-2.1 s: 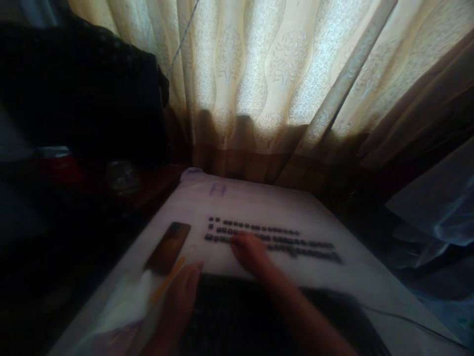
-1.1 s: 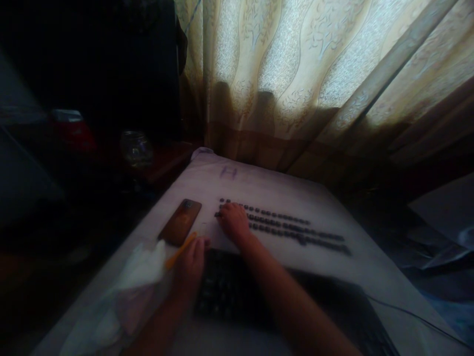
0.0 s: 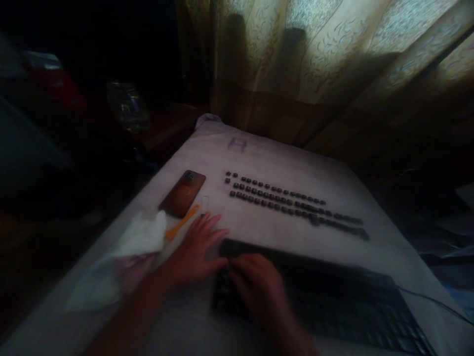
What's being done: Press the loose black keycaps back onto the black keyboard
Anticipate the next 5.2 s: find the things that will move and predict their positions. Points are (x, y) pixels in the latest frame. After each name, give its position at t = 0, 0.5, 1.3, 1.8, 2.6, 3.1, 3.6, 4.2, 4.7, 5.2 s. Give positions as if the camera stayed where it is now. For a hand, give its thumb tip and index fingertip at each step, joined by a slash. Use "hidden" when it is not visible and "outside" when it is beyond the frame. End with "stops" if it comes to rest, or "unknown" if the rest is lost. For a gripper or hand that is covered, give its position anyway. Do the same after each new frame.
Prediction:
left hand: (224, 260)/(227, 233) (223, 261)/(228, 234) (222, 261)/(229, 236) (220, 260)/(226, 235) (218, 256)/(227, 229) (210, 251)/(225, 229) (218, 257)/(226, 231) stops

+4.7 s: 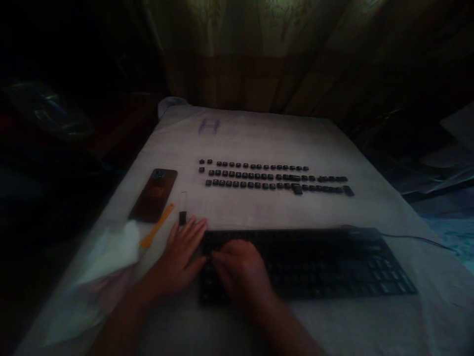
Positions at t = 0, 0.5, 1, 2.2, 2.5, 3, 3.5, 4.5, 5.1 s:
black keycap: (209, 183) (209, 183) (209, 183) (209, 183) (206, 181) (228, 248) (230, 256) (221, 255) (219, 255)
left hand: (201, 253)/(207, 225) (201, 253)/(206, 224) (199, 247)/(204, 223) (206, 185)/(203, 176) (209, 184)/(206, 175) (221, 249)/(228, 240) (219, 263)/(230, 252) (201, 270)/(222, 261) (201, 267)/(220, 261)
right hand: (215, 257)/(211, 263) (217, 256)/(211, 258) (311, 218)/(303, 212) (328, 232)/(314, 230) (332, 232)/(318, 231) (279, 259)/(267, 247) (239, 264)/(230, 255) (227, 259)/(220, 255) (229, 264)/(218, 258)

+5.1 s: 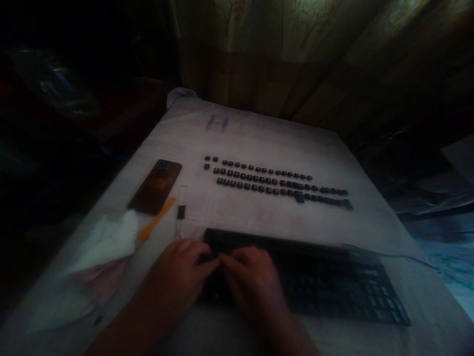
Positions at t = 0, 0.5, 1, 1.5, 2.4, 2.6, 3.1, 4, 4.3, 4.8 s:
black keyboard: (298, 274) (298, 274) (298, 274) (298, 274) (295, 275) (295, 272) (276, 265) (280, 269) stops
black keycap: (220, 181) (220, 181) (220, 181) (220, 181) (220, 181) (220, 181) (220, 181) (220, 181) (220, 182) (218, 213)
left hand: (200, 268)/(219, 263) (207, 268)/(219, 264) (206, 262)/(214, 264) (198, 273)/(219, 265) (199, 307)/(215, 241) (195, 290)/(215, 240) (172, 267)/(197, 223) (217, 185)/(216, 176) (219, 184)/(217, 176) (215, 213)/(217, 209)
right hand: (229, 267)/(217, 260) (232, 266)/(220, 260) (232, 268)/(218, 263) (231, 267)/(219, 264) (309, 250)/(302, 238) (311, 246)/(302, 243) (289, 232)/(283, 235) stops

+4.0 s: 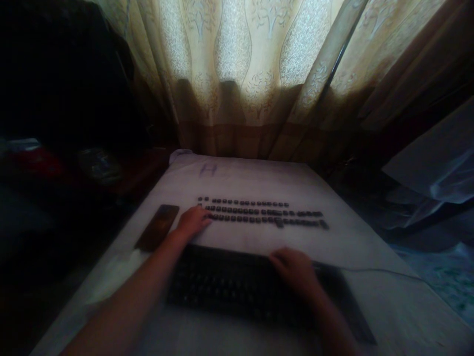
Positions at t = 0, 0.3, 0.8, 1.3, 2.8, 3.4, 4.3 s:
black keycap: (210, 217) (210, 217) (207, 242) (198, 271) (200, 273) stops
left hand: (210, 220)/(209, 213) (211, 219)/(210, 212) (207, 244)/(209, 240) (193, 276)/(200, 269) (192, 276)/(199, 270) (193, 277)/(198, 274) (190, 267)/(196, 267)
right hand: (272, 257)/(270, 260) (273, 257)/(270, 260) (272, 259)/(270, 264) (273, 260)/(271, 264) (204, 275)/(201, 276) stops

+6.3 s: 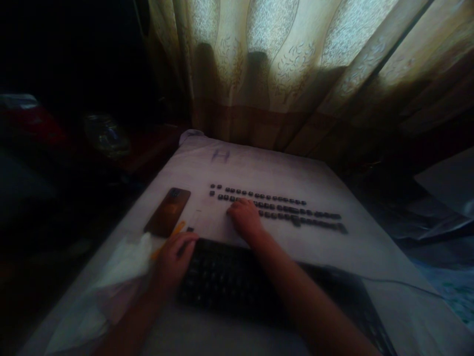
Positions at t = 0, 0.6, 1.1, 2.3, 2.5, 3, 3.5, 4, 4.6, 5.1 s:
black keycap: (229, 211) (231, 216) (227, 269) (224, 272) stops
left hand: (190, 241)/(196, 240) (191, 242)/(197, 236) (195, 244)/(203, 236) (212, 273)/(216, 261) (213, 272)/(217, 260) (210, 271)/(218, 257) (214, 271)/(218, 255) stops
right hand: (232, 214)/(229, 216) (233, 221)/(229, 216) (230, 274)/(224, 265) (231, 280)/(221, 272) (230, 279)/(222, 273) (230, 277)/(223, 272) (229, 277)/(223, 274) (229, 278)/(221, 276) (231, 273)/(219, 271) (227, 275)/(219, 273)

